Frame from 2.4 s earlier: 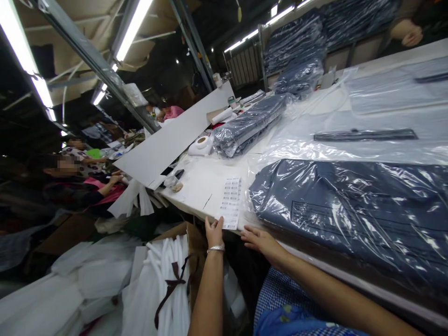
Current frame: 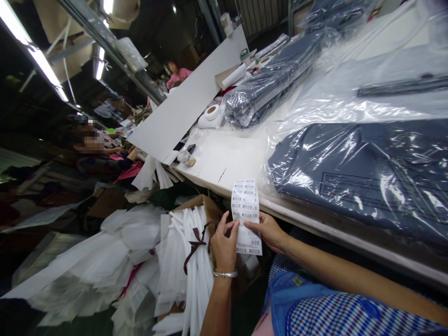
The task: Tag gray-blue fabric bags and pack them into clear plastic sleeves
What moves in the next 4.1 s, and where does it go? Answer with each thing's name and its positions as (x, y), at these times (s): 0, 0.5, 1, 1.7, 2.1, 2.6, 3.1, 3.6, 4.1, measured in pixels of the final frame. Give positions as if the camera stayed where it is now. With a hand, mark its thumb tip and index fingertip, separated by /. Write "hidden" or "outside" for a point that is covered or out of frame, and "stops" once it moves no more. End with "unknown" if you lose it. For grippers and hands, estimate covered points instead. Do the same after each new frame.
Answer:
white sheet of label stickers: (246, 217) (237, 209) (241, 161) stops
small white label sticker: (237, 224) (217, 210) (220, 191) (389, 191) outside outside outside (424, 163) (412, 167)
left hand: (237, 223)/(228, 211) (212, 213)/(204, 207) (217, 194)/(209, 189) (362, 208)/(388, 198) outside/(432, 135) outside/(425, 131) (434, 138)/(405, 121) (418, 157)/(447, 132) (396, 169)/(427, 147)
right hand: (247, 223)/(244, 216) (237, 210)/(236, 203) (238, 184)/(240, 173) (413, 190)/(393, 194) outside outside outside (431, 166)/(425, 154) (430, 169)/(424, 159)

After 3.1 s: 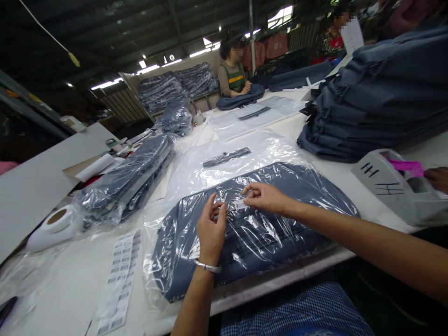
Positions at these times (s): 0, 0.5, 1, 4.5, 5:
small white label sticker: (239, 203) (237, 213) (238, 214) hidden hidden
gray-blue fabric bag with handles: (395, 51) (395, 51) (395, 51) (395, 51) outside
left hand: (226, 205)/(216, 194) (231, 213)/(231, 197) (234, 219)/(234, 202) unknown
right hand: (245, 204)/(244, 197) (242, 211)/(238, 204) (244, 212)/(240, 206) (405, 3)/outside outside

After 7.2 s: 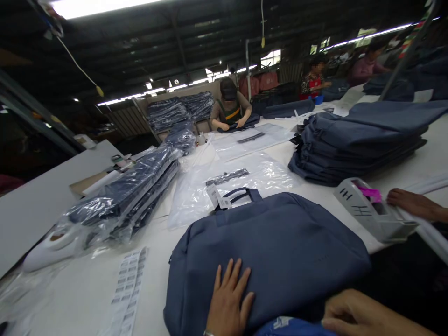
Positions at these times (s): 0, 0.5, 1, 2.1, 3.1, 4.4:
gray-blue fabric bag with handles: (266, 261) (276, 255) (276, 255) (276, 255) (276, 255) (268, 257)
left hand: (249, 291)/(252, 267) (246, 291)/(248, 273) (218, 213)/(209, 217) (223, 224)/(226, 211) (229, 246)/(233, 230) (235, 247)/(233, 232)
right hand: (319, 319)/(330, 330) (228, 235)/(230, 245) (231, 232)/(231, 239) (241, 219)/(235, 206) (242, 244)/(232, 242) (257, 256)/(250, 251)

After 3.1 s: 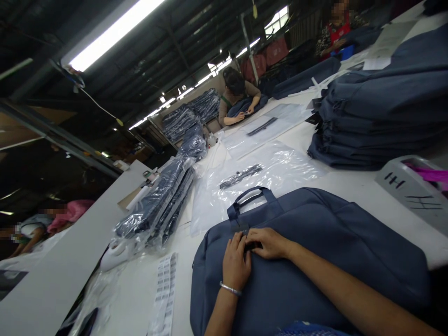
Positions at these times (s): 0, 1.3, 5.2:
gray-blue fabric bag with handles: (301, 261) (290, 264) (282, 255)
left hand: (244, 253)/(247, 236) (251, 254)/(247, 238) (262, 264)/(266, 262)
right hand: (257, 251)/(246, 250) (273, 266)/(266, 260) (269, 298)/(260, 295)

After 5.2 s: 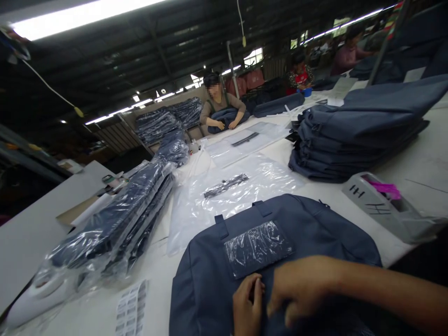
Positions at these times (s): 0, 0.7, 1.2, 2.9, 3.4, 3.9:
gray-blue fabric bag with handles: (277, 266) (275, 257) (275, 257) (285, 250) hidden hidden
left hand: (259, 279)/(261, 276) (257, 280)/(260, 276) (258, 279)/(260, 275) (234, 211)/(235, 209) (244, 207)/(242, 211) (238, 197)/(239, 200)
right hand: (277, 319)/(265, 317) (249, 194)/(249, 190) (256, 215)/(253, 185) (214, 292)/(210, 294) unknown

